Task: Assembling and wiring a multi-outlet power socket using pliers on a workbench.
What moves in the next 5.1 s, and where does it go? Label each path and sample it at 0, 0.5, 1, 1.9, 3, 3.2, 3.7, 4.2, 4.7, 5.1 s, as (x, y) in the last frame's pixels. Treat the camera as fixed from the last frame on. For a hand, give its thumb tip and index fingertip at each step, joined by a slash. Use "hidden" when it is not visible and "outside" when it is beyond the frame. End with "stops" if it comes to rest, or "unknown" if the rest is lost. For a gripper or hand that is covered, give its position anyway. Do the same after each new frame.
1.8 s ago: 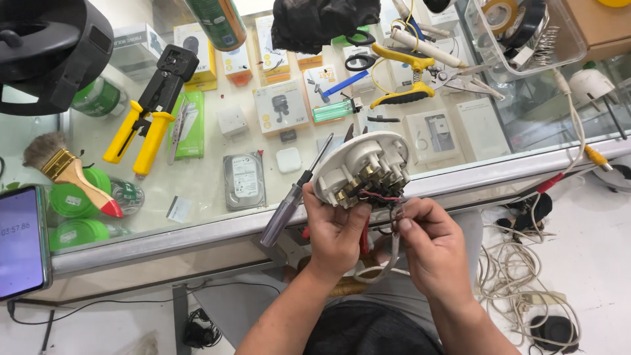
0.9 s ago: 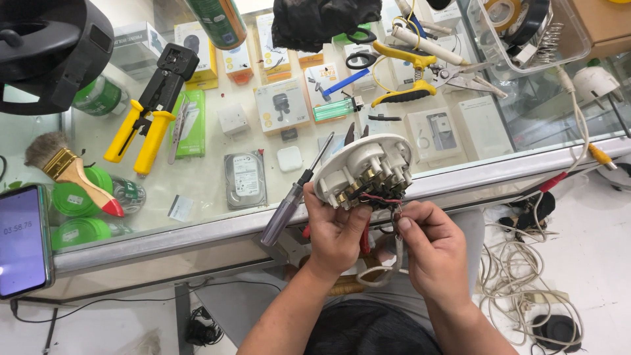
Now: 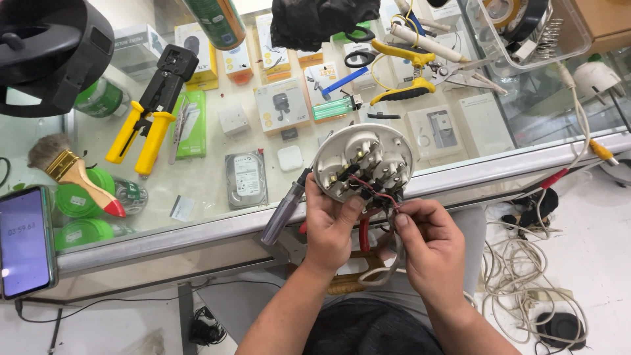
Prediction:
round white multi-outlet socket with cord: (363, 164) (372, 165) (370, 163) (387, 173) (532, 117) (501, 128) (462, 139) (456, 136) (448, 132) (454, 135)
metal tweezers: (179, 130) (179, 130) (179, 130) (179, 130) (179, 130) (179, 130) (179, 130) (211, 147) (254, 170) (417, 186)
left hand: (355, 198)/(338, 172) (366, 196)/(349, 173) (374, 189)/(355, 172) (363, 187)/(361, 164) (342, 110)/(344, 114) (355, 66)/(354, 68) unknown
right hand: (401, 215)/(402, 213) (415, 208)/(414, 210) (416, 195)/(414, 198) (407, 216)/(406, 191) (524, 155)/(539, 135) (476, 167)/(512, 155) (483, 169)/(492, 163) unknown

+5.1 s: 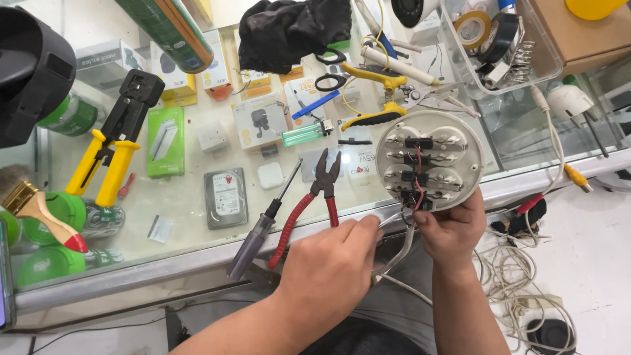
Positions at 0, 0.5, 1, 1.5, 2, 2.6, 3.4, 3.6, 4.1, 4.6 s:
round white multi-outlet socket with cord: (429, 161) (432, 160) (429, 158) (431, 156) (442, 153) (438, 151) (466, 131) (471, 141) (492, 151) (481, 153)
metal tweezers: (388, 220) (389, 213) (385, 206) (387, 200) (408, 192) (431, 198) (297, 173) (273, 189) stops
left hand: (375, 233)/(374, 226) (368, 228)/(369, 228) (348, 232)/(360, 231) (379, 212)/(379, 198) (403, 208)/(403, 201) (407, 217)/(424, 188) (287, 192)/(290, 161) (387, 229)/(364, 182) (395, 237)/(412, 206) (408, 224)/(401, 205)
right hand: (417, 213)/(448, 180) (417, 212)/(450, 177) (410, 209)/(443, 177) (409, 198)/(440, 171) (424, 185)/(453, 168) (446, 172)/(451, 157) (449, 178)/(475, 145) (444, 186)/(471, 156) (449, 201)/(474, 175) (440, 197)/(467, 178)

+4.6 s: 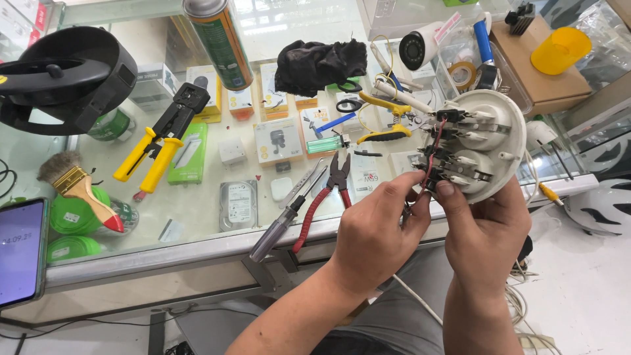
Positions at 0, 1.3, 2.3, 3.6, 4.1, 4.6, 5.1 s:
round white multi-outlet socket with cord: (475, 146) (470, 132) (514, 126) (494, 145) (496, 145) (482, 148) (474, 148)
red-handled pliers: (332, 190) (332, 190) (354, 197) (412, 237) (406, 236) (404, 243) (399, 254)
left hand: (423, 194)/(420, 175) (418, 204)/(401, 175) (339, 215)/(325, 199) (388, 279)/(401, 272) (382, 277)/(402, 268) (380, 280)/(411, 267) (380, 286)/(409, 277)
right hand: (445, 180)/(465, 165) (445, 184)/(487, 152) (526, 174)/(517, 129) (499, 179)/(488, 151) (502, 180)/(493, 152) (493, 179)/(483, 148) (495, 179)/(481, 142)

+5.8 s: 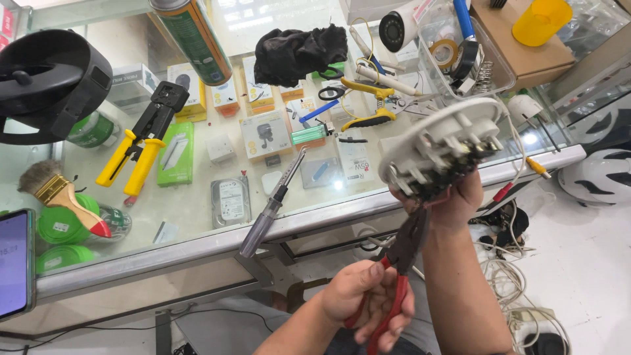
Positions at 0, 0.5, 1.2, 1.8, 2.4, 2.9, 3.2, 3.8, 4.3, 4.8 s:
round white multi-outlet socket with cord: (441, 148) (465, 128) (477, 143) (472, 145) (460, 164) (454, 144) (486, 130) (480, 146) (478, 148) (467, 150)
red-handled pliers: (396, 266) (384, 237) (371, 219) (380, 240) (392, 271) (382, 249) (371, 248) (377, 224) (378, 225) (376, 236)
left hand: (384, 277)/(413, 308) (370, 285)/(394, 235) (343, 249)/(343, 201) (357, 265)/(375, 240) (370, 302)/(401, 302) (362, 281)/(385, 230) (354, 285)/(383, 231) (345, 254)/(356, 201) (340, 253)/(360, 201) (348, 258)/(370, 222)
right hand: (470, 165)/(445, 131) (471, 163)/(475, 134) (462, 186)/(454, 175) (469, 185)/(461, 164) (489, 191)/(471, 172) (484, 175)/(478, 140) (493, 172)/(497, 145) (462, 181)/(487, 167) (458, 181)/(475, 191) (461, 186)/(473, 198)

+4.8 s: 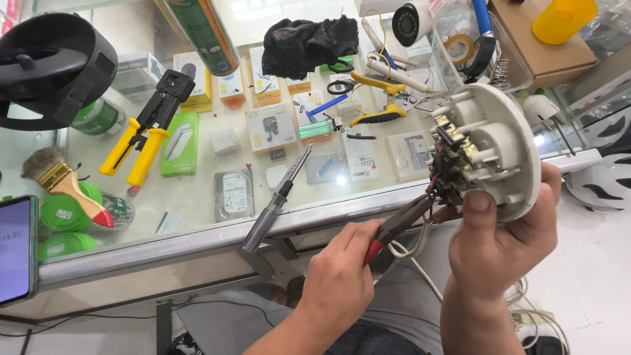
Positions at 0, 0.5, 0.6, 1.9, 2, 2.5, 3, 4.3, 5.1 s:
round white multi-outlet socket with cord: (485, 152) (476, 159) (480, 164) (465, 159) (467, 160) (489, 152) (486, 157) (522, 158) (479, 177)
red-handled pliers: (383, 237) (393, 266) (397, 270) (381, 225) (378, 225) (384, 229) (389, 247) (394, 243) (392, 260)
left hand: (353, 258)/(377, 221) (367, 301)/(406, 291) (373, 307)/(409, 302) (354, 240)/(359, 201) (352, 241)/(358, 200) (346, 239)/(363, 205) (358, 277)/(384, 254) (360, 261)/(379, 215) (353, 278)/(385, 235)
right hand: (477, 189)/(488, 202) (513, 203)/(500, 143) (511, 209)/(495, 139) (453, 196)/(474, 204) (451, 202)/(474, 204) (478, 194)/(501, 211) (503, 200)/(519, 165) (527, 195)/(540, 163) (577, 229)/(517, 116)

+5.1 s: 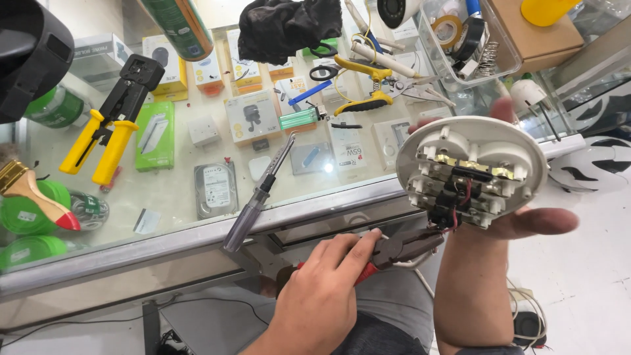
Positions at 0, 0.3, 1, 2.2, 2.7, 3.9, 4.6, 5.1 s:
round white multi-outlet socket with cord: (470, 170) (473, 175) (506, 195) (486, 203) (499, 185) (509, 195) (486, 191) (476, 201)
red-handled pliers: (380, 256) (375, 258) (363, 239) (369, 274) (369, 283) (373, 244) (370, 263) (387, 299)
left hand: (340, 277)/(372, 231) (334, 280)/(375, 235) (333, 240)/(348, 210) (354, 303)/(374, 249) (347, 311)/(380, 296) (354, 244)/(357, 222) (337, 285)/(362, 269) (360, 327)/(376, 338)
right hand: (573, 224)/(510, 103) (583, 227)/(506, 90) (529, 243)/(570, 139) (506, 270)/(535, 153) (513, 244)/(545, 127) (508, 240)/(560, 126) (501, 252)/(517, 125) (524, 257)/(510, 149)

